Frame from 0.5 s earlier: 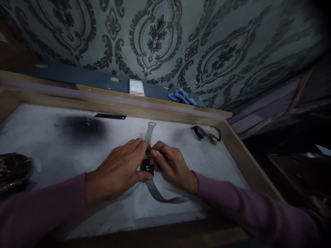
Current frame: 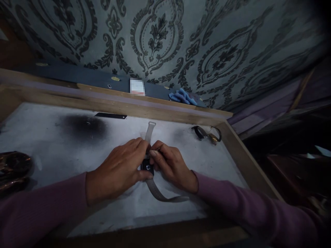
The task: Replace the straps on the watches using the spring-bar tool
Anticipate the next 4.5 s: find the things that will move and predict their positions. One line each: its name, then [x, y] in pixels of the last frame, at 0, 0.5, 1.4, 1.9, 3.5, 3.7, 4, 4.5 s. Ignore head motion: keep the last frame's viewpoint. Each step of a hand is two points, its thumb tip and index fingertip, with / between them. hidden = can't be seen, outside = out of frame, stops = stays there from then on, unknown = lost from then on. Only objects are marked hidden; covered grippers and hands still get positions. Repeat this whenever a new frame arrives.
black smartwatch with grey strap: [147, 166] [148, 167] [149, 172] [155, 156] [164, 164] [155, 149] [155, 152] [152, 168]
small metal spring-bar tool: [151, 153] [156, 151] hidden hidden hidden hidden [173, 150] [176, 154]
left hand: [148, 174]/[148, 160] [150, 173]/[149, 160] [145, 162]/[148, 159] [149, 146]/[143, 143] [170, 149]/[139, 164] [152, 137]/[139, 145] [151, 137]/[149, 144] [156, 161]/[143, 164]
right hand: [151, 151]/[152, 158] [150, 153]/[151, 161] [148, 153]/[152, 161] [158, 150]/[156, 154] [164, 180]/[151, 168] unknown

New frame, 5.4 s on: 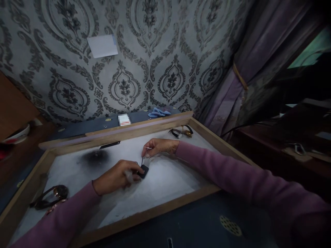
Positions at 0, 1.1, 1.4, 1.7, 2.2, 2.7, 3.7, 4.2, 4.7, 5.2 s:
small metal spring-bar tool: [149, 148] [145, 149] [146, 139] [147, 140] [144, 146] [143, 153] [142, 155] stops
left hand: [142, 178]/[143, 178] [146, 201]/[149, 167] [148, 188]/[145, 158] [147, 183]/[142, 158] [149, 182]/[144, 157] [149, 182]/[144, 154] [150, 181]/[144, 157] stops
right hand: [146, 159]/[143, 157] [140, 159]/[141, 157] [143, 142]/[143, 146] [144, 141]/[142, 147] [141, 144]/[139, 151] [142, 145]/[144, 156] [141, 151]/[145, 157] stops

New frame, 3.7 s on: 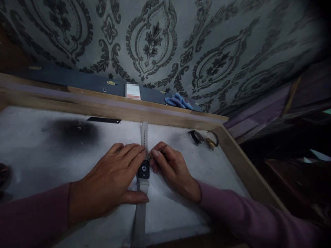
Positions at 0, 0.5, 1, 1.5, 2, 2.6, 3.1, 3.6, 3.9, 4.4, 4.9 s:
right hand: [153, 151]/[154, 159] [154, 151]/[154, 161] [152, 152]/[152, 161] [152, 152]/[152, 161] [148, 155]/[148, 164] [150, 152]/[152, 163] [150, 152]/[151, 163] [149, 153]/[151, 163] [148, 153]/[150, 163] [147, 155]/[147, 163] [148, 153]/[150, 161]

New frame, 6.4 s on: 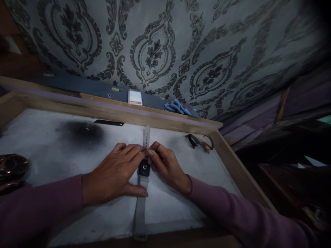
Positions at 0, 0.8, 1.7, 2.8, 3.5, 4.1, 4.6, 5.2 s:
black smartwatch with grey strap: [144, 168] [144, 168] [143, 170] [149, 158] [147, 166] [142, 179] [144, 171] [154, 162]
small metal spring-bar tool: [151, 151] [150, 153] [151, 153] hidden hidden [154, 168] hidden hidden
left hand: [147, 195]/[147, 160] [151, 193]/[149, 161] [147, 195]/[147, 161] [145, 147]/[139, 137] [154, 157]/[140, 165] [155, 162]/[133, 180] [141, 163]/[130, 165] [145, 173]/[136, 168]
right hand: [148, 150]/[151, 160] [148, 153]/[149, 160] [146, 156]/[146, 162] [138, 168]/[148, 168] [138, 177]/[140, 178] [137, 201]/[139, 194] [140, 195]/[133, 193] [152, 165]/[145, 164]

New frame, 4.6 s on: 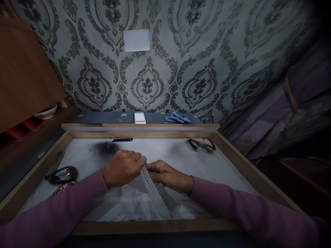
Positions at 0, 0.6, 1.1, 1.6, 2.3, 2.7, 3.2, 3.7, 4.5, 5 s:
black smartwatch with grey strap: [147, 168] [154, 162] [156, 163] [158, 162] [157, 159] [152, 173] [149, 172] [151, 165] [148, 167] [151, 167]
small metal spring-bar tool: hidden hidden hidden hidden hidden [153, 164] [152, 163] [153, 166] [155, 170] [158, 175]
left hand: [146, 163]/[139, 167] [149, 169]/[142, 167] [155, 167]/[151, 173] [153, 170]/[147, 174] [148, 161]/[148, 156] [150, 165]/[137, 177] [151, 155]/[135, 174] [143, 145]/[145, 158] [157, 183]/[151, 162] [158, 187]/[157, 163]
right hand: [143, 177]/[142, 183] [153, 163]/[149, 164] [162, 157]/[150, 154] [161, 156]/[154, 153] [155, 161]/[154, 163] [146, 180]/[154, 185] [146, 184]/[156, 185] [144, 169]/[151, 178] [144, 173]/[157, 185] [153, 178]/[163, 187]

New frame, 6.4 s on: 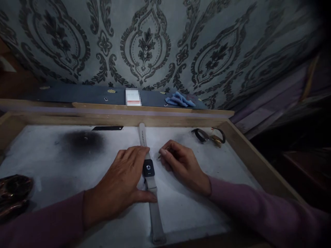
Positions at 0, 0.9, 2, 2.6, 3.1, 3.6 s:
small metal spring-bar tool: [159, 157] [153, 154] [151, 154] [150, 152] [150, 153] [149, 155]
right hand: [159, 150]/[162, 157] [154, 149]/[156, 156] [150, 153]/[153, 160] [148, 150]/[153, 157] [148, 152]/[151, 157] [147, 154]/[151, 160]

